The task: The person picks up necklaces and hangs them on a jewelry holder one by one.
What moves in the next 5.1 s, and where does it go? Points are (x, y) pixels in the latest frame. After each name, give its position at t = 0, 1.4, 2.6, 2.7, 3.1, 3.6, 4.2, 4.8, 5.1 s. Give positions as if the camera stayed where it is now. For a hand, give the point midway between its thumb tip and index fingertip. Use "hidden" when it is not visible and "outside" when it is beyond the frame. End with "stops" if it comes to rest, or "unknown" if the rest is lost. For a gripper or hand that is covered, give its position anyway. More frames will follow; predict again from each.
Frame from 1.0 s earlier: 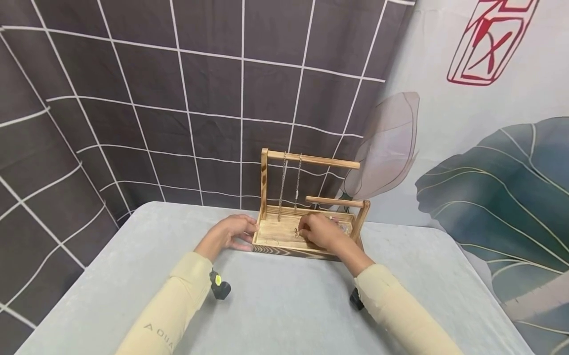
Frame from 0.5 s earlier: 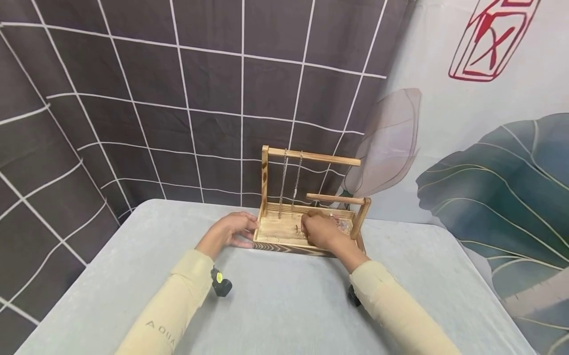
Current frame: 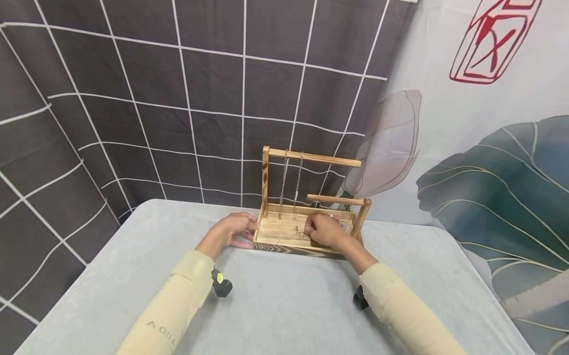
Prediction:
thin gold necklace with small pendant: (299, 231) (299, 231) (307, 233) (305, 230) (308, 224) (307, 220) (318, 212) (325, 193) (331, 185)
right hand: (311, 230) (313, 224) (311, 230) (311, 225) (312, 216) (312, 208) (323, 192) (337, 169) (343, 158)

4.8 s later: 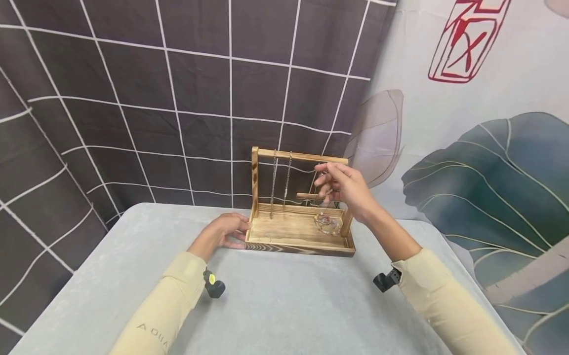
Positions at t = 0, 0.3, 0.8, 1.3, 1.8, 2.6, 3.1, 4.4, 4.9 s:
thin gold necklace with small pendant: (314, 191) (319, 182) (341, 168) (349, 161) (337, 171) (311, 182) (302, 183) (299, 180) (304, 182)
right hand: (324, 167) (331, 156) (346, 137) (354, 130) (340, 142) (312, 156) (303, 166) (303, 173) (310, 175)

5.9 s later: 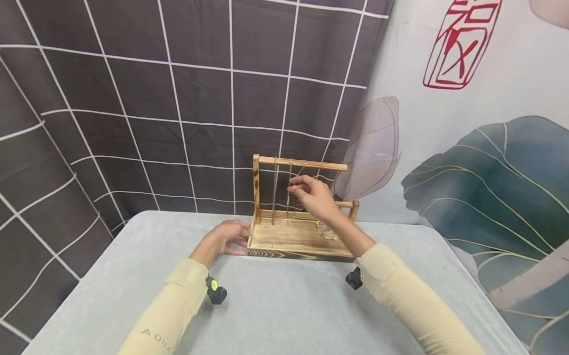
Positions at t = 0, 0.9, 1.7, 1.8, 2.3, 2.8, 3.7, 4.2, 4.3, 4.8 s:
right hand: (294, 184) (315, 192) (276, 247) (274, 249) (268, 252) (293, 236) (303, 242) (304, 240) (304, 240) (305, 245)

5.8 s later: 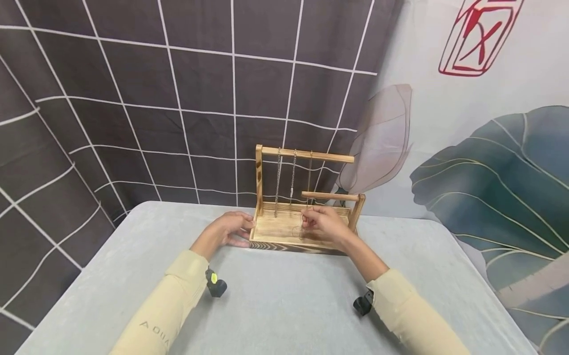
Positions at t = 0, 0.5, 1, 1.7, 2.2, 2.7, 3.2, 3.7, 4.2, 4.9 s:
fine thin chain necklace: (302, 225) (302, 219) (313, 208) (322, 192) (336, 180) (354, 163) (364, 148) (363, 147) (350, 165) (326, 181)
right hand: (306, 217) (307, 206) (316, 188) (328, 169) (338, 155) (355, 133) (371, 112) (373, 108) (356, 131) (331, 155)

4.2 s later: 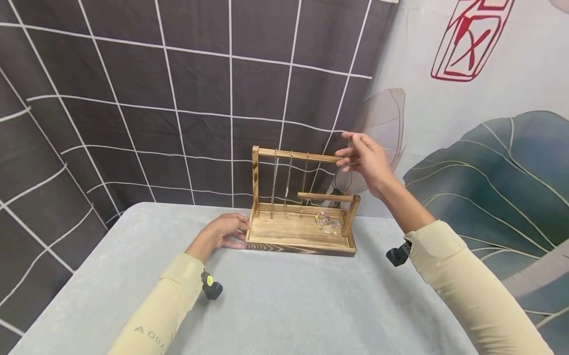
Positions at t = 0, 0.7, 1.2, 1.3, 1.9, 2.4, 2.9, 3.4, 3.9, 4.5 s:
fine thin chain necklace: (346, 167) (322, 182) (317, 183) stops
pastel beaded necklace: (329, 224) (329, 224) (329, 224) (329, 224) (329, 224) (329, 224) (329, 224) (329, 224) (323, 226) (309, 232)
right hand: (351, 133) (327, 156) (322, 167) (321, 168) (323, 174) (322, 194) (315, 219) (314, 233) (299, 236) (309, 224)

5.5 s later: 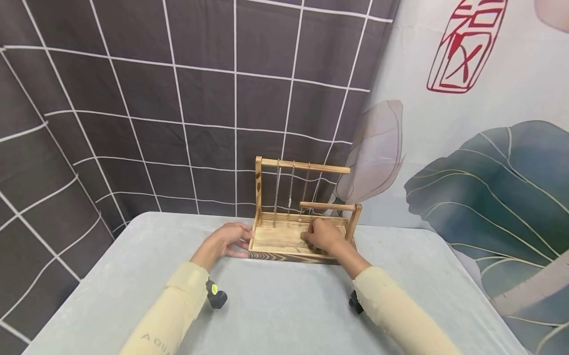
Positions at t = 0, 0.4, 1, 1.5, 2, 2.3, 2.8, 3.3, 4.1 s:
pastel beaded necklace: (314, 243) (315, 243) (315, 231) (319, 233) (313, 232) (313, 229) (321, 217) (322, 206) (342, 188)
right hand: (310, 240) (315, 242) (326, 219) (320, 224) (318, 225) (318, 217) (325, 198) (327, 181) (345, 156)

